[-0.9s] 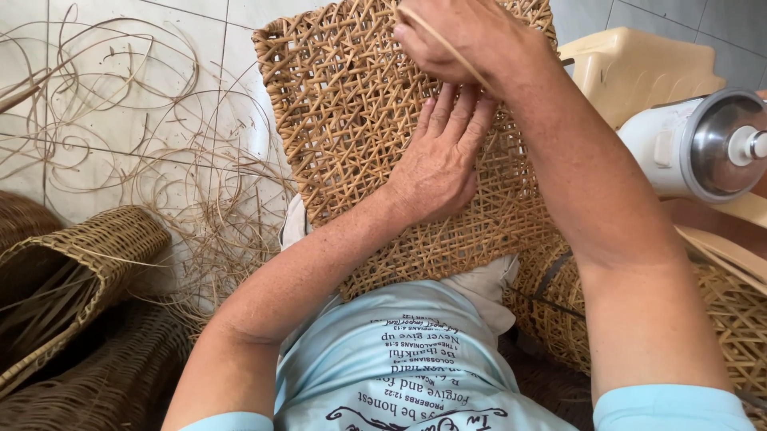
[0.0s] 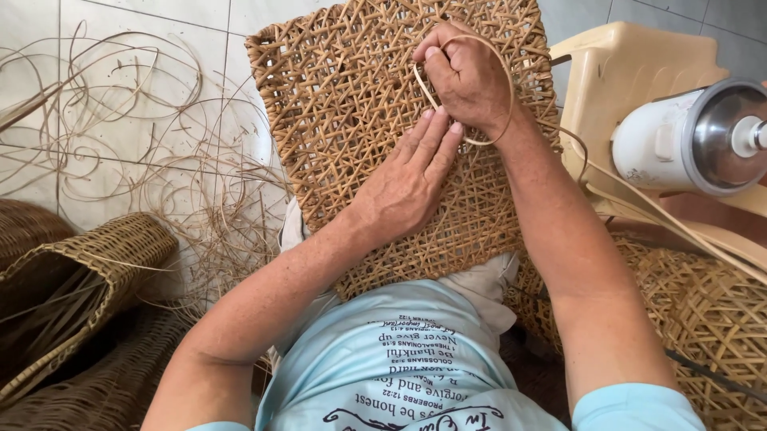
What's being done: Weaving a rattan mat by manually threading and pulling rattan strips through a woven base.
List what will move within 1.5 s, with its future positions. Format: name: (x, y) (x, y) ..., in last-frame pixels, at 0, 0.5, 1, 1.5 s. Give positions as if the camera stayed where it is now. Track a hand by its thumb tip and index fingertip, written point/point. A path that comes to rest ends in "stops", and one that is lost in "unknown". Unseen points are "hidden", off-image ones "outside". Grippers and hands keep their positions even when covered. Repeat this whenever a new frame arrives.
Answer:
long thin rattan strip: (491, 141) (484, 130) stops
left hand: (434, 179)/(452, 126) (431, 170)/(437, 120) (386, 84)/(387, 58) (381, 88)/(388, 56)
right hand: (433, 53)/(421, 63) (438, 51)/(429, 67) (442, 48)/(432, 61) (448, 41)/(430, 39)

